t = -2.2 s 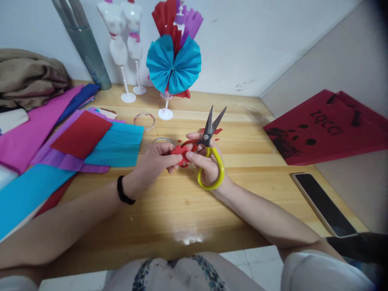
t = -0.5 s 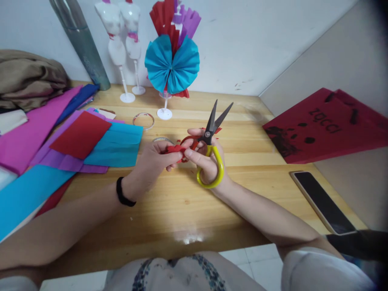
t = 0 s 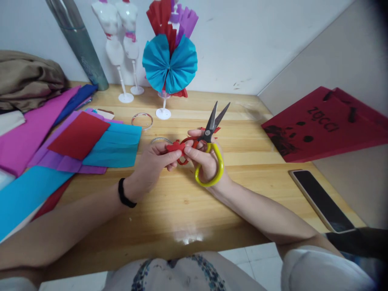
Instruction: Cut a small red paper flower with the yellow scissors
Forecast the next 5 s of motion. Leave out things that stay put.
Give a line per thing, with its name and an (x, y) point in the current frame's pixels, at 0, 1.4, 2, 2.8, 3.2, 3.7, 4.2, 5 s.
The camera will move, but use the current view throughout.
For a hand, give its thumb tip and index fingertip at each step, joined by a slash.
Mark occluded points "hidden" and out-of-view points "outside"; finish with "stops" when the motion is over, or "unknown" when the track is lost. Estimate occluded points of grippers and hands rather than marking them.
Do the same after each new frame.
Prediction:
small red paper flower: (176, 148) (169, 138) (169, 140) stops
yellow-handled scissors: (207, 144) (195, 157) (195, 157) (196, 158) (196, 157) (197, 155) stops
left hand: (186, 152)/(181, 159) (175, 142)/(175, 144) (174, 143)/(174, 146) (175, 144)/(175, 147) (175, 143)/(174, 146) (179, 143)/(175, 147) (181, 143)/(176, 145) (178, 142)/(176, 144)
right hand: (180, 146)/(189, 133) (181, 168)/(190, 166) (183, 169)/(169, 160) (182, 168)/(173, 166) (182, 169)/(178, 170) (184, 165)/(173, 164) (184, 163)/(176, 165) (181, 161)/(175, 163)

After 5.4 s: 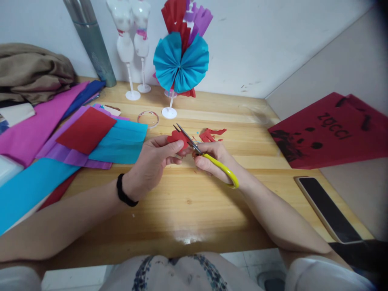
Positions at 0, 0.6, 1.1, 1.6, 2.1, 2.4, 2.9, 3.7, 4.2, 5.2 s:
small red paper flower: (178, 141) (180, 143) (182, 144) (183, 146) (183, 146) (183, 146) (183, 146) (180, 144) (179, 144) (185, 148)
yellow-handled scissors: (203, 154) (203, 155) (203, 155) (202, 155) (201, 156) (201, 156) (201, 155) (203, 155) (202, 155) (212, 146)
left hand: (189, 141)/(185, 145) (188, 139)/(177, 144) (189, 142)/(181, 144) (191, 143)/(182, 147) (190, 145)/(183, 149) (189, 146)/(180, 148) (191, 146)/(182, 148) (186, 146)/(177, 147) (184, 144)/(175, 145) (196, 157)/(190, 154)
right hand: (190, 160)/(182, 162) (190, 163)/(188, 167) (190, 161)/(196, 168) (188, 160)/(197, 170) (188, 162)/(199, 171) (189, 162)/(199, 171) (189, 160)/(197, 171) (190, 162)/(192, 169) (188, 162)/(185, 167) (185, 150)/(195, 140)

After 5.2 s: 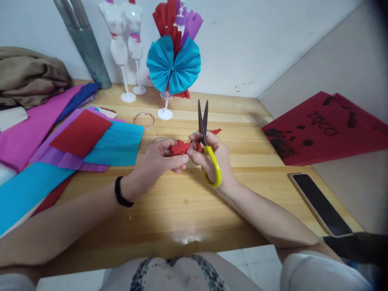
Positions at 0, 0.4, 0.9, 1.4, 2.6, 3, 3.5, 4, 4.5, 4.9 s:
small red paper flower: (180, 149) (181, 158) (180, 159) (180, 157) (176, 151) (171, 143) stops
yellow-handled scissors: (206, 146) (201, 150) (201, 150) (202, 149) (209, 144) (194, 156) (188, 160) stops
left hand: (191, 157)/(186, 154) (185, 163)/(180, 164) (182, 160)/(178, 164) (184, 159)/(178, 159) (182, 154)/(176, 159) (180, 145)/(175, 148) (178, 144)/(173, 148) (178, 144)/(173, 147) (178, 144)/(174, 149) (177, 146)/(173, 151)
right hand: (180, 151)/(190, 141) (177, 156)/(186, 139) (177, 156)/(185, 140) (178, 154)/(186, 138) (188, 146)/(190, 134) (188, 156)/(178, 156) (179, 162)/(168, 162) (178, 162)/(169, 161) (178, 163)/(170, 160) (177, 165)/(173, 161)

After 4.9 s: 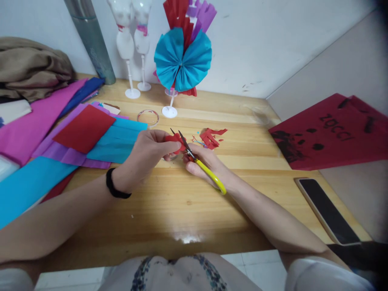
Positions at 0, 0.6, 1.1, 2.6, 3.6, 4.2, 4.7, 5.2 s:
small red paper flower: (175, 142) (174, 143) (174, 144) (176, 141) (182, 147) stops
yellow-handled scissors: (195, 159) (193, 160) (193, 160) (195, 158) (195, 159) (195, 159) (195, 160) (206, 152)
left hand: (182, 145)/(178, 150) (182, 146)/(180, 148) (183, 145)/(181, 148) (188, 143)/(183, 147) (186, 149)/(179, 151) (187, 150)/(180, 154) (187, 151)/(180, 154) (184, 150)/(177, 152)

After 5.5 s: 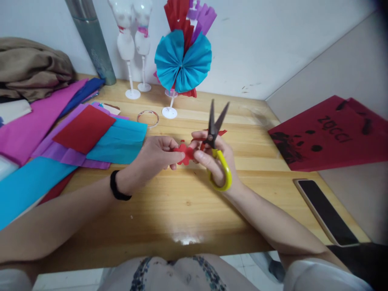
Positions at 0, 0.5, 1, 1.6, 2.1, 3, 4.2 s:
yellow-handled scissors: (213, 148) (209, 149) (199, 157) (196, 162) stops
left hand: (185, 157)/(180, 160) (194, 158)/(187, 160) (186, 150)/(178, 156) (184, 150)/(180, 153) (184, 148)/(177, 153) (184, 152)/(180, 157) (184, 152)/(178, 158)
right hand: (190, 150)/(194, 135) (185, 152)/(192, 138) (193, 158)/(183, 159) (186, 165)/(173, 162) stops

